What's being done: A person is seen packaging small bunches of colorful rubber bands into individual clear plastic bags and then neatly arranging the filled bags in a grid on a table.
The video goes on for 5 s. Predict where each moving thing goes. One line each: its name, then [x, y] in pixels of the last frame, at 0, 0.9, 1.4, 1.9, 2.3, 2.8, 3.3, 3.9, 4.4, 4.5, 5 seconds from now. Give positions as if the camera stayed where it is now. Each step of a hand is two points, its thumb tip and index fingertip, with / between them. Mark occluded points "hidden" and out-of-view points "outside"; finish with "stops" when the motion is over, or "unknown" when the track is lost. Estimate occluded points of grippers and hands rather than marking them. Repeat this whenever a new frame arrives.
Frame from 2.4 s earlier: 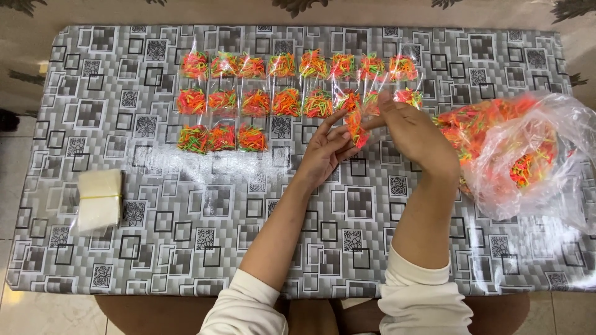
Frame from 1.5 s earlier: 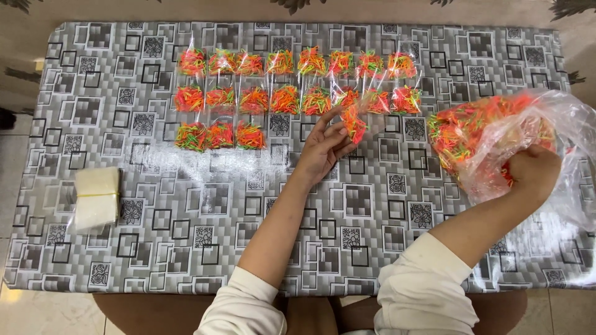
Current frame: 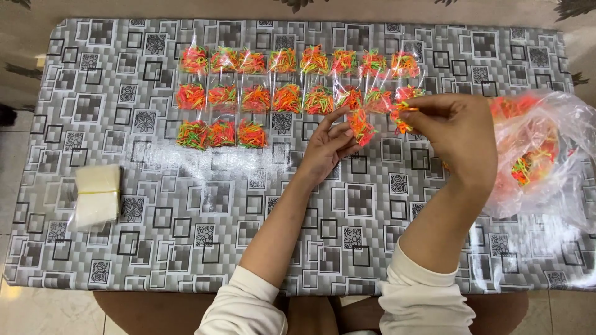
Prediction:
pinch of colorful rubber bands: [401, 116] [383, 136] hidden hidden hidden hidden hidden hidden hidden hidden hidden
right hand: [399, 114]/[402, 102] [392, 129]/[387, 117] [423, 89]/[406, 111] [420, 93]/[405, 116] [431, 89]/[402, 114] [430, 81]/[393, 120] [418, 79]/[384, 116] [397, 174]/[415, 164] [420, 110]/[430, 112] [406, 115]/[417, 114] [419, 126]/[389, 131]

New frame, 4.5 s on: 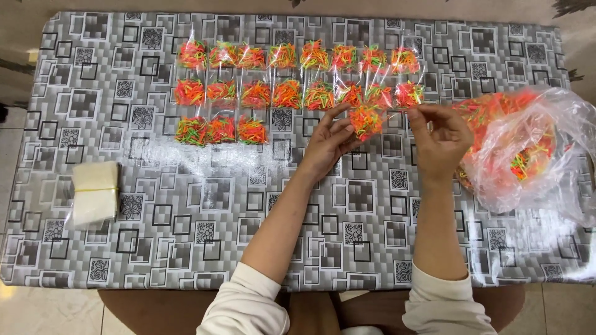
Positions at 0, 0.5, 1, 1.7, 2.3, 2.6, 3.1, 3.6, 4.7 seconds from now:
right hand: [407, 108]/[418, 107] [420, 119]/[390, 124] [439, 128]/[397, 111] [438, 127]/[399, 99] [443, 125]/[393, 113] [440, 125]/[393, 105] [455, 123]/[408, 96] [432, 124]/[391, 99] [436, 122]/[395, 98]

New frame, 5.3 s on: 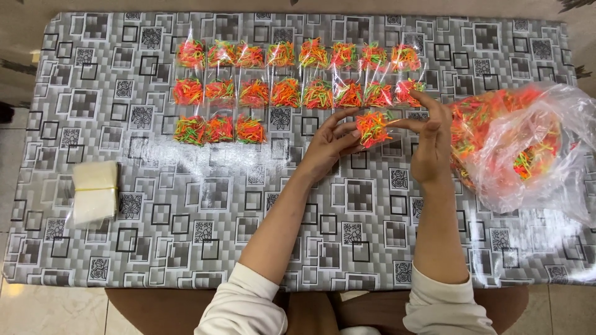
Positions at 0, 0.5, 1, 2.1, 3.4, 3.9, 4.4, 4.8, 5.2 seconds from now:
small clear bag of colorful rubber bands: [373, 128] [374, 129] [375, 129] [363, 147] stops
left hand: [359, 133]/[356, 109] [360, 134]/[357, 110] [360, 133]/[357, 110] [368, 138]/[363, 131] [362, 136]/[362, 126] [363, 135]/[363, 126] [359, 133]/[358, 121] [357, 134]/[355, 118] [356, 134]/[360, 123]
right hand: [443, 125]/[409, 95] [443, 123]/[407, 93] [447, 118]/[399, 95] [365, 136]/[366, 124] [369, 142]/[371, 126] [364, 141]/[365, 129] [368, 138]/[373, 128] [374, 137]/[377, 129] [378, 138]/[380, 118]

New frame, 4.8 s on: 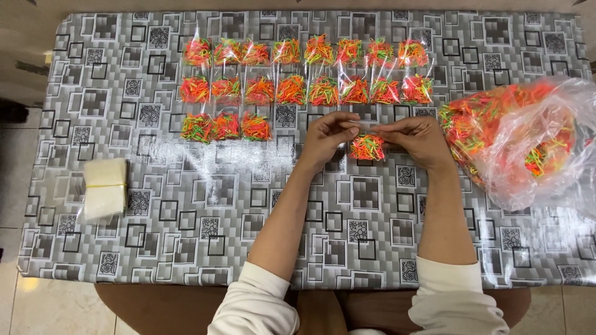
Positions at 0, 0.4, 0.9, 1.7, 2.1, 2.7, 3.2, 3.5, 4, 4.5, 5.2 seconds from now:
small clear bag of colorful rubber bands: [367, 144] [370, 143] [372, 140] [365, 123] [342, 103] [294, 129] stops
left hand: [361, 131]/[359, 115] [360, 131]/[364, 120] [362, 133]/[356, 102] [346, 123]/[345, 117] [397, 194]/[375, 196] [392, 189]/[371, 194] [393, 187]/[371, 194] [392, 187]/[371, 194] [390, 188]/[370, 194] [391, 187]/[370, 193] [397, 192]/[371, 196]
right hand: [379, 134]/[381, 126] [382, 134]/[384, 115] [380, 132]/[382, 109] [379, 123]/[387, 104] [357, 101]/[368, 81] [308, 125]/[310, 114] [307, 126]/[312, 111] [307, 125]/[312, 115] [307, 127]/[313, 118] [308, 127]/[315, 119] [333, 126]/[339, 124]

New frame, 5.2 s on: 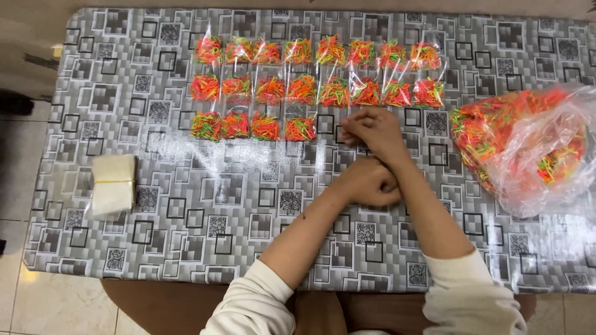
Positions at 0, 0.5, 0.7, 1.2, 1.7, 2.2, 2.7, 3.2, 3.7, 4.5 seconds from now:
small empty clear plastic bag: hidden hidden hidden [110, 180] [107, 195] [200, 169] [371, 148] [372, 142] [376, 147] [376, 141]
left hand: [404, 192]/[378, 196] [363, 164]/[367, 162] [212, 158]/[194, 136] [127, 204]/[121, 181] [97, 197]/[99, 193] [187, 165]/[179, 161] [374, 138]/[368, 134] [358, 128]/[358, 123] stops
right hand: [341, 123]/[347, 121] [404, 141]/[399, 141] [402, 143]/[399, 142] [401, 144]/[397, 142] [399, 144]/[395, 142] [395, 143]/[393, 137] [372, 147]/[376, 143] [381, 138]/[385, 138] [386, 144]/[392, 141] [390, 142]/[403, 132]

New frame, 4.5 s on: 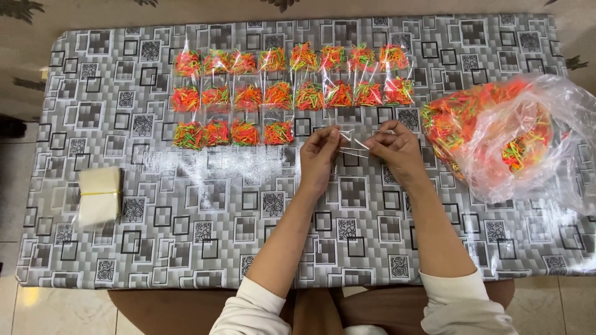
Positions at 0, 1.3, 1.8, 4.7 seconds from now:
left hand: [336, 131]/[339, 128] [353, 142]/[350, 127] [360, 151]/[348, 120] [364, 140]/[364, 132]
right hand: [367, 144]/[378, 133] [370, 145]/[357, 136] [365, 151]/[353, 137] unknown

